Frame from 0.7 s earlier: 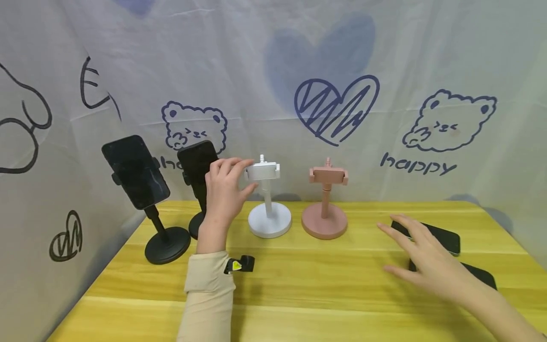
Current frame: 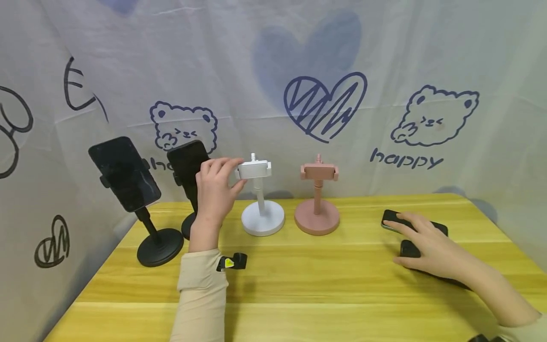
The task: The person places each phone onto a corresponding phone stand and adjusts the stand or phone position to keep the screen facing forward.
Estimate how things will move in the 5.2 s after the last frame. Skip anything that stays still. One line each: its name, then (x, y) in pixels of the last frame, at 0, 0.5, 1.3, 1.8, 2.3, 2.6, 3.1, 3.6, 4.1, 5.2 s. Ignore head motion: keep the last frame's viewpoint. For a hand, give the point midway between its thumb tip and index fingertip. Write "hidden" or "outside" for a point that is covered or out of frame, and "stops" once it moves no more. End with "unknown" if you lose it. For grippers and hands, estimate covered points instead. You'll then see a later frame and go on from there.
black smartphone: (436, 265) (436, 265) (435, 267) (435, 267) (437, 267) (438, 269) (438, 268) (434, 266) (432, 260) (429, 252)
right hand: (379, 237) (385, 244) (394, 253) (395, 254) (395, 256) (397, 258) (397, 253) (395, 247) (394, 244) (393, 236)

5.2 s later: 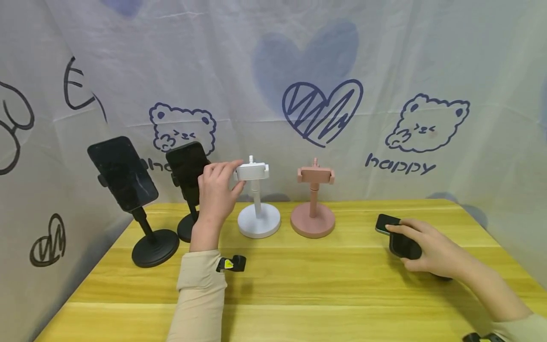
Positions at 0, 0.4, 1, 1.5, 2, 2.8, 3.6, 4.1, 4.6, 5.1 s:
black smartphone: (420, 255) (420, 254) (415, 252) (407, 249) (398, 246) (380, 239) (365, 235) (355, 227) (342, 222) (331, 216)
right hand: (386, 240) (386, 238) (383, 238) (376, 238) (369, 235) (353, 230) (340, 229) (330, 221) (318, 216) (310, 211)

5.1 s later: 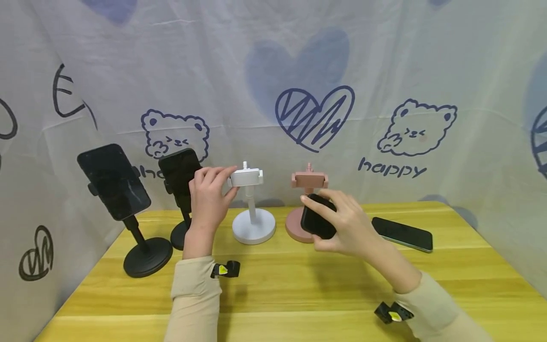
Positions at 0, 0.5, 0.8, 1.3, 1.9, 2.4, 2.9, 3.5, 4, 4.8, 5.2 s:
black smartphone: (326, 221) (316, 216) (310, 212) (303, 207) (294, 201) (289, 198) (286, 194) (277, 187) (266, 182) (258, 180) (253, 180)
white phone stand: (251, 204) (252, 204) (251, 205) (252, 204) (252, 205) (252, 205) (252, 204) (252, 204) (252, 206) (252, 218) (251, 221)
right hand: (305, 217) (296, 211) (289, 206) (283, 200) (276, 194) (273, 190) (270, 183) (264, 171) (255, 162) (249, 154) (245, 157)

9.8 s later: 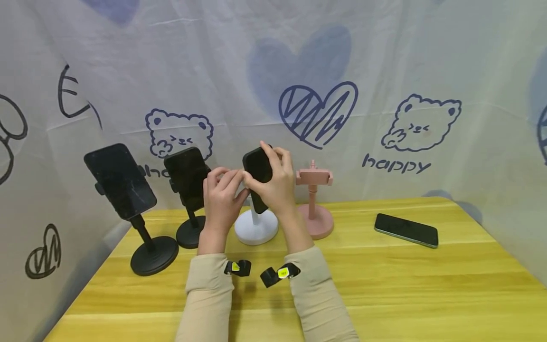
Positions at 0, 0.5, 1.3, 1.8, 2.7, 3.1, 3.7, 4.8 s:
left hand: (247, 178) (248, 176) (248, 177) (247, 177) (249, 175) (251, 175) (249, 175) (236, 174)

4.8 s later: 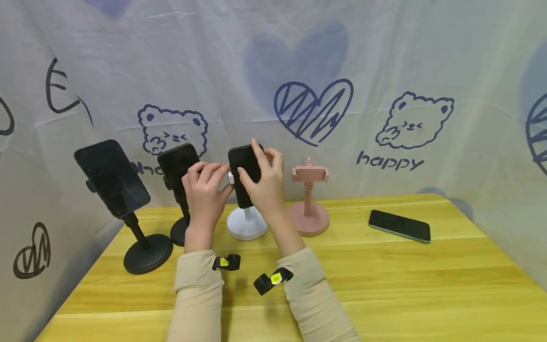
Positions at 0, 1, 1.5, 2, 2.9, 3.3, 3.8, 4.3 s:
left hand: (232, 171) (228, 172) (227, 176) (227, 172) (240, 169) (258, 172) (280, 179) (291, 179)
right hand: (246, 155) (243, 156) (245, 156) (247, 163) (271, 179) (297, 182) (326, 182) (338, 178)

